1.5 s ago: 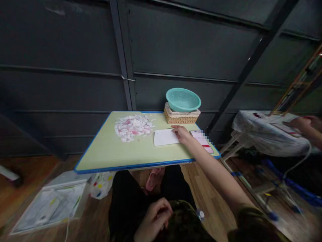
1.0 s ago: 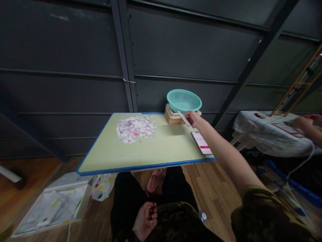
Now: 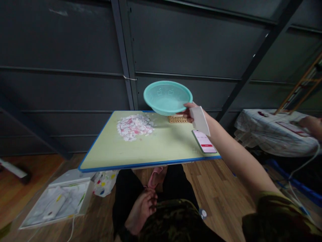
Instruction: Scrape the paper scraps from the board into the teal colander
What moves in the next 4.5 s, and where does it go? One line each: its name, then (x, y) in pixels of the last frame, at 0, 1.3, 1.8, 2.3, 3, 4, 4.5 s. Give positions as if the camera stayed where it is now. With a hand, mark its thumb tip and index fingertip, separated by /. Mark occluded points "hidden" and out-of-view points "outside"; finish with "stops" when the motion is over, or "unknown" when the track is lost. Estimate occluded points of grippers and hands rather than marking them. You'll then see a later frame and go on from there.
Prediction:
white card: (200, 120) (162, 130) (164, 139) (151, 131) (152, 126) (151, 130) (149, 144)
teal colander: (168, 97) hidden (148, 214) (157, 199) (161, 204) (156, 199) (153, 197)
right hand: (183, 106)/(181, 110) (169, 108)/(172, 121) (160, 120)/(162, 127) (154, 126)/(157, 125) (153, 121)/(154, 120) (151, 124)/(152, 123) (150, 141)/(153, 135)

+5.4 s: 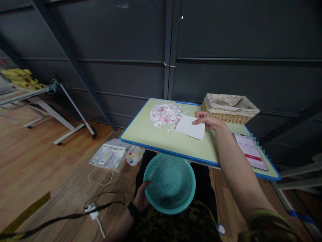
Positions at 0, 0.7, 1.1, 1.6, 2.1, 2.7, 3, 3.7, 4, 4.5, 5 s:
white card: (190, 127) (183, 129) (187, 126) (178, 124) (176, 125) (174, 127) (173, 128) (176, 128) (178, 125) (181, 126) (178, 129)
teal colander: (170, 183) (170, 183) (170, 183) (168, 181) (162, 178) (160, 176) (160, 176) (159, 176) stops
left hand: (152, 182)/(157, 176) (152, 182)/(157, 177) (152, 182)/(157, 176) (150, 181)/(154, 174) (146, 177)/(148, 172) (143, 175)/(144, 167) (143, 175)/(145, 169) (141, 174)/(142, 167) (141, 174)/(144, 169) (139, 172)/(142, 169) (139, 172)/(141, 170)
right hand: (193, 125)/(200, 120) (185, 125)/(193, 120) (188, 123)/(197, 119) (180, 121)/(189, 118) (178, 122)/(187, 119) (176, 123)/(183, 120) (175, 123)/(182, 121) (177, 123)/(184, 120) (178, 122)/(186, 119) (183, 123)/(190, 120) (180, 125)/(187, 122)

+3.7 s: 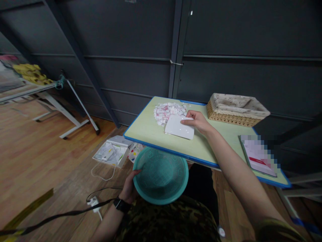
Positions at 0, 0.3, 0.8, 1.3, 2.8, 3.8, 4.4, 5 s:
white card: (180, 127) (182, 125) (185, 126) (181, 128) (176, 140) (198, 128) (179, 117) (170, 123)
right hand: (181, 122)/(189, 120) (182, 121)/(191, 119) (187, 122)/(195, 120) (184, 125)/(191, 122) (179, 138)/(186, 131) (202, 127)/(204, 125) (184, 114)/(189, 114) (175, 118)/(174, 116)

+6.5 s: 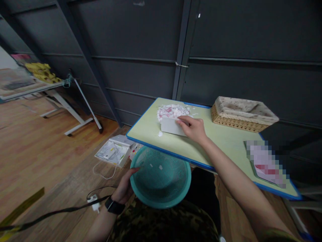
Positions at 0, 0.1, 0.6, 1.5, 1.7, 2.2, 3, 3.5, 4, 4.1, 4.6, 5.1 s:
white card: (173, 126) (173, 127) (176, 127) (173, 132) (169, 134) (164, 140) (175, 125) (171, 133) (200, 138) (204, 138) (191, 127) (196, 125)
teal colander: (160, 177) (161, 177) (161, 177) (157, 173) (156, 173) (155, 172) (155, 172) (157, 176) (161, 178) (163, 180) stops
left hand: (140, 169)/(145, 167) (141, 169)/(145, 167) (141, 169)/(145, 167) (138, 167)/(141, 164) (136, 166)/(138, 164) (134, 165)/(138, 162) (134, 165)/(137, 166) (138, 167)/(141, 165) (142, 169)/(147, 166) (144, 170)/(148, 167) stops
right hand: (178, 121)/(176, 120) (178, 122)/(176, 121) (182, 121)/(179, 121) (178, 128)/(179, 130) (175, 133)/(176, 136) (171, 138)/(171, 140) (181, 121)/(183, 121) (178, 128)/(182, 130) (206, 133)/(212, 136) (209, 132)/(215, 136) (195, 118)/(197, 119) (198, 115)/(198, 116)

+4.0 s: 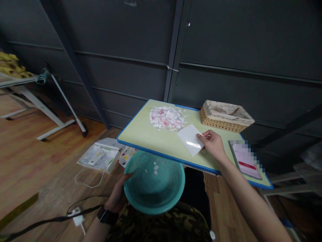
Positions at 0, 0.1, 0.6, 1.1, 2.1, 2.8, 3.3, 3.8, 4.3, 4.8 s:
white card: (191, 139) (195, 139) (182, 128) (187, 127) (183, 130) (181, 130) (181, 130) (180, 133) (186, 132) (188, 128)
teal colander: (154, 182) (156, 183) (156, 185) stops
right hand: (196, 134)/(202, 138) (199, 133)/(204, 137) (186, 121)/(188, 121) (189, 118)/(188, 118) (185, 121)/(184, 122) (184, 120)/(183, 120) (183, 121)/(182, 122) (182, 123)/(181, 123) (187, 121)/(186, 122) (190, 119)/(192, 120)

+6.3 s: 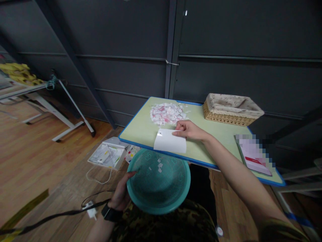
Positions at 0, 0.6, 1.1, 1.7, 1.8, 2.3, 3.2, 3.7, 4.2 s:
white card: (170, 141) (184, 119) (183, 129) (192, 116) (192, 119) (190, 119) (189, 120) (183, 122) (186, 120)
right hand: (172, 135)/(179, 133) (189, 113)/(194, 115) (186, 126)/(196, 124) (198, 114)/(200, 113) (196, 115)/(198, 115) (193, 117)/(195, 117) (191, 117)/(193, 118) (188, 119)/(189, 121) (192, 117)/(195, 117)

